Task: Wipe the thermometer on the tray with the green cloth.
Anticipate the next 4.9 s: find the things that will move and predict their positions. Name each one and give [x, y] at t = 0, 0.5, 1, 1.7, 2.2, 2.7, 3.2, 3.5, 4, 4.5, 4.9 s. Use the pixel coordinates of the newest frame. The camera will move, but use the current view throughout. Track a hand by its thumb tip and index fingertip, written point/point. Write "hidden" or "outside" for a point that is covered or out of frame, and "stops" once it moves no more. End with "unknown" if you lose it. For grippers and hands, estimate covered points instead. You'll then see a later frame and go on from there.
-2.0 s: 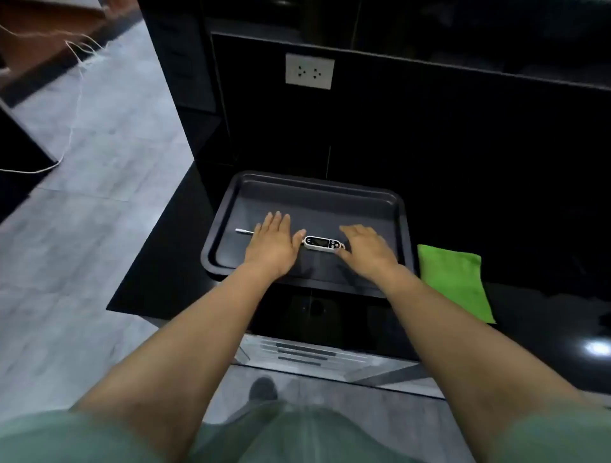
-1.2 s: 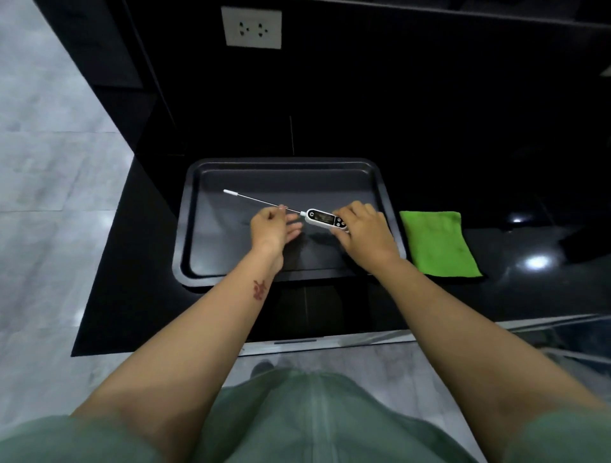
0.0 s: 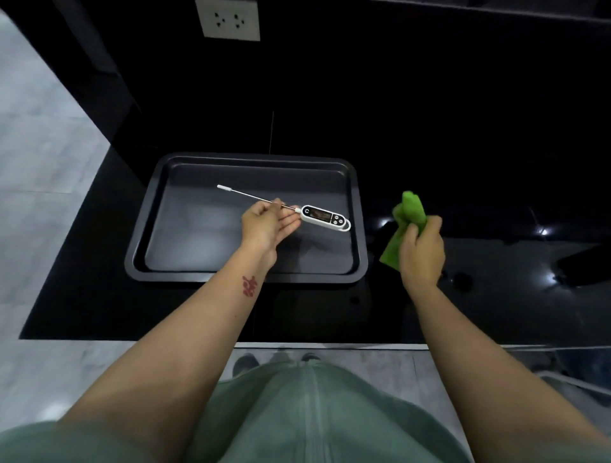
white digital probe thermometer: [297, 210] [276, 199] [265, 199] [264, 199] [255, 196] [256, 197] [251, 193] [238, 182] [245, 190] [242, 184] [241, 186]
green cloth: [403, 227] [314, 207] [297, 226] [289, 227] [291, 230] [283, 228] [281, 224] [292, 226] [284, 228] [295, 228] [288, 228]
left hand: [278, 201]/[285, 206] [257, 188]/[263, 195] [221, 174]/[225, 178] [221, 173]/[228, 174] [211, 165]/[219, 168] [213, 164]/[220, 167] [210, 171]/[212, 168] [199, 164]/[199, 160] [208, 160]/[206, 163] [208, 158]/[208, 160] [207, 149]/[203, 159]
right hand: [417, 226]/[418, 227] [323, 192]/[325, 200] [293, 189]/[299, 202] [279, 195]/[291, 208] [280, 189]/[288, 209] [271, 190]/[280, 204] [268, 188]/[280, 206] [288, 181]/[286, 202] [273, 184]/[271, 203] [281, 186]/[285, 208] [276, 182]/[271, 194]

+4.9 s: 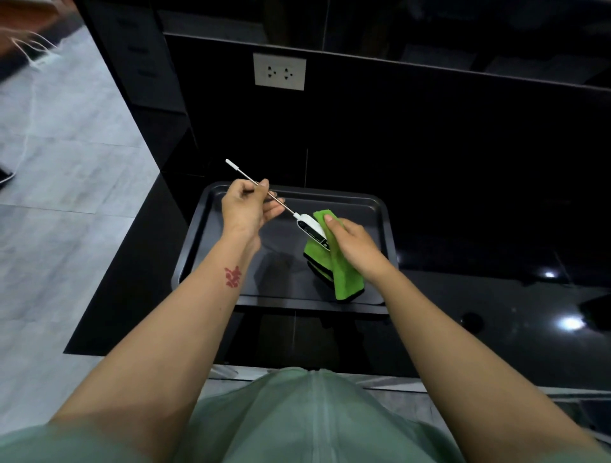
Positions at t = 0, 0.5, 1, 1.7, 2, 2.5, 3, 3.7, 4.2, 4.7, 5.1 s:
white digital probe thermometer: [296, 216] [306, 220] [295, 217] [292, 209] [295, 210] [309, 222] [337, 233] [338, 234] [319, 237] [297, 244] [322, 250]
green cloth: [335, 257] [331, 255] [323, 252] [335, 252] [334, 257] [368, 233] [362, 240] [370, 233] [380, 230] [361, 230] [364, 219]
left hand: [265, 181]/[262, 190] [275, 189]/[279, 194] [265, 184]/[267, 192] [274, 189]/[271, 190] [314, 211]/[313, 228] [310, 240]/[313, 246] [332, 245]/[330, 257] [330, 242]/[320, 256] [308, 241]/[306, 253] [282, 242]/[286, 264] [313, 261]/[306, 267]
right hand: [326, 213]/[316, 225] [319, 214]/[317, 233] [307, 217]/[315, 233] [325, 213]/[324, 231] [326, 216]/[326, 234] [375, 193]/[365, 211] [356, 203]/[350, 210] [369, 199]/[367, 210] [398, 199]/[383, 207] [363, 195]/[354, 200] [381, 187]/[365, 193]

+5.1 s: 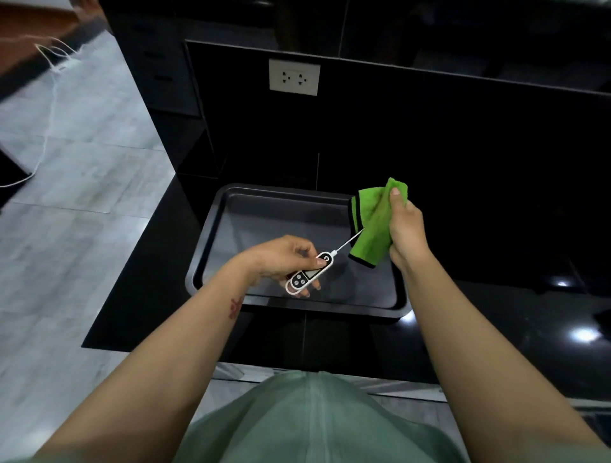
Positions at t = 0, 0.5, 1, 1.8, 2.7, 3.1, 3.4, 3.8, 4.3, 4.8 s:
white digital probe thermometer: [334, 252] [332, 238] [331, 237] [333, 228] [326, 238] [311, 238] [333, 236] [333, 238] [327, 237] [337, 238]
green cloth: [376, 222] [381, 222] [360, 232] [354, 240] [378, 226] [374, 229] [358, 234] [361, 237] [352, 254] [395, 263]
left hand: [325, 262]/[318, 268] [325, 248]/[321, 258] [325, 247]/[318, 253] [327, 240]/[320, 245] [317, 241]/[314, 252] [300, 237]/[304, 256] [327, 246]/[320, 249] [328, 249]/[320, 252] [322, 246]/[315, 253] [337, 250]/[329, 259]
right hand: [393, 191]/[377, 197] [400, 188]/[379, 196] [360, 200]/[352, 207] [347, 205]/[343, 212] [392, 194]/[378, 202] [378, 197]/[370, 199] [360, 201]/[352, 209] [360, 204]/[353, 209] [347, 217]/[342, 223] [398, 248]/[403, 238]

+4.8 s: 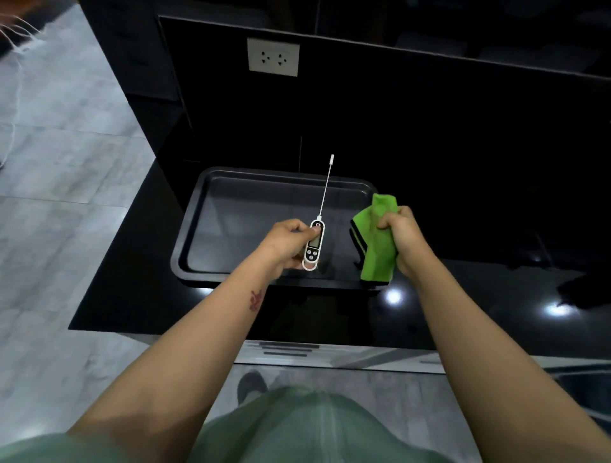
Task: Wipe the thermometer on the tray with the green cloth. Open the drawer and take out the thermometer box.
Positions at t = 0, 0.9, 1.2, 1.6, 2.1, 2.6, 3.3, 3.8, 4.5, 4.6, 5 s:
white digital probe thermometer: [320, 217] [336, 227] [322, 228] [304, 246] [296, 248] stops
green cloth: [375, 239] [405, 256] [416, 271] stops
white drawer: [289, 346] [289, 346] [289, 346] [289, 346] [289, 346] [289, 346] [289, 346] [289, 346] [291, 346] [290, 348] [287, 386]
left hand: [319, 227]/[312, 237] [344, 243]/[340, 248] [336, 240]/[326, 247] [294, 236]/[285, 226] [299, 261]/[288, 235] [298, 279]/[280, 253] [256, 354]/[243, 322] [265, 378]/[260, 371] [271, 343]/[291, 341] [267, 347]/[291, 345] [261, 395]/[290, 394]
right hand: [378, 224]/[383, 215] [407, 262]/[413, 240] [339, 252]/[347, 219] [327, 261]/[322, 237] [322, 258]/[321, 232] [337, 274]/[339, 247] [356, 339]/[369, 310] [355, 336]/[367, 308] [360, 333]/[371, 308] [357, 332]/[369, 307] [357, 337]/[368, 308]

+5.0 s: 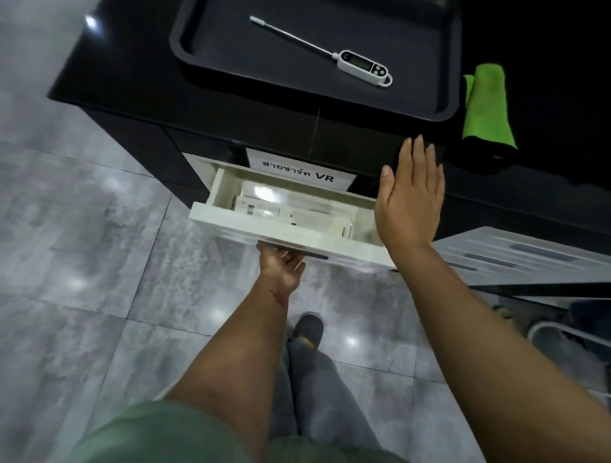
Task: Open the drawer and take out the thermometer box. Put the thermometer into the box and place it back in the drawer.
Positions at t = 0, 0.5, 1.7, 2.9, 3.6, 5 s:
white digital probe thermometer: [334, 55] [334, 55] [334, 55] [334, 55] [334, 55] outside
white drawer: [296, 232] [291, 245] [302, 236] stops
white cardboard backing card: [294, 217] [294, 217] [293, 237] [310, 81] [293, 67] [308, 75]
clear plastic blister case: [291, 200] [291, 200] [297, 220] [315, 7] outside outside
left hand: [268, 235]/[298, 240] [239, 255]/[260, 266] [279, 228]/[273, 214] [294, 78]/[293, 89] [282, 46]/[266, 66] outside
right hand: [392, 169]/[414, 141] [381, 182]/[398, 152] [313, 243]/[317, 231] [336, 127]/[343, 123] [376, 10]/[377, 31] [333, 10]/outside

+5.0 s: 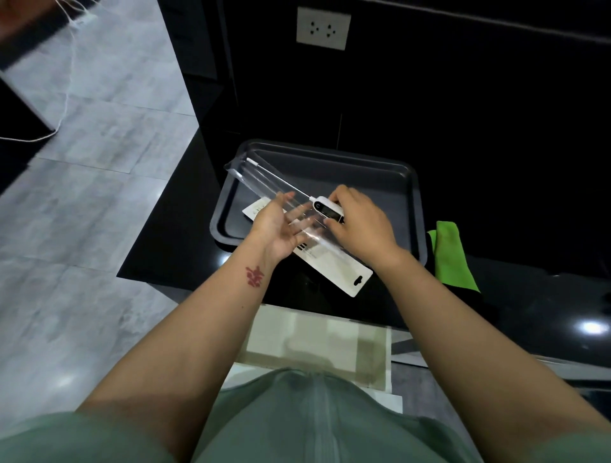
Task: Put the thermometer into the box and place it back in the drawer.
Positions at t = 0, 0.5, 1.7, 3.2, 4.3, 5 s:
white digital probe thermometer: [311, 199] [298, 215] [233, 199] [259, 193] [305, 213] [281, 209]
white cardboard backing card: [313, 248] [313, 248] [305, 243] [392, 242] [390, 244] [375, 229]
clear plastic blister case: [291, 208] [280, 206] [228, 194] [249, 186] [280, 202] [271, 204]
left hand: [283, 195]/[299, 197] [282, 199]/[293, 199] [232, 189]/[239, 189] [272, 189]/[276, 191] [239, 175]/[277, 190] [216, 193]/[267, 196]
right hand: [327, 218]/[331, 204] [315, 230]/[315, 214] [300, 219]/[316, 209] [344, 216]/[370, 223] [347, 214]/[370, 226] [339, 201]/[366, 188]

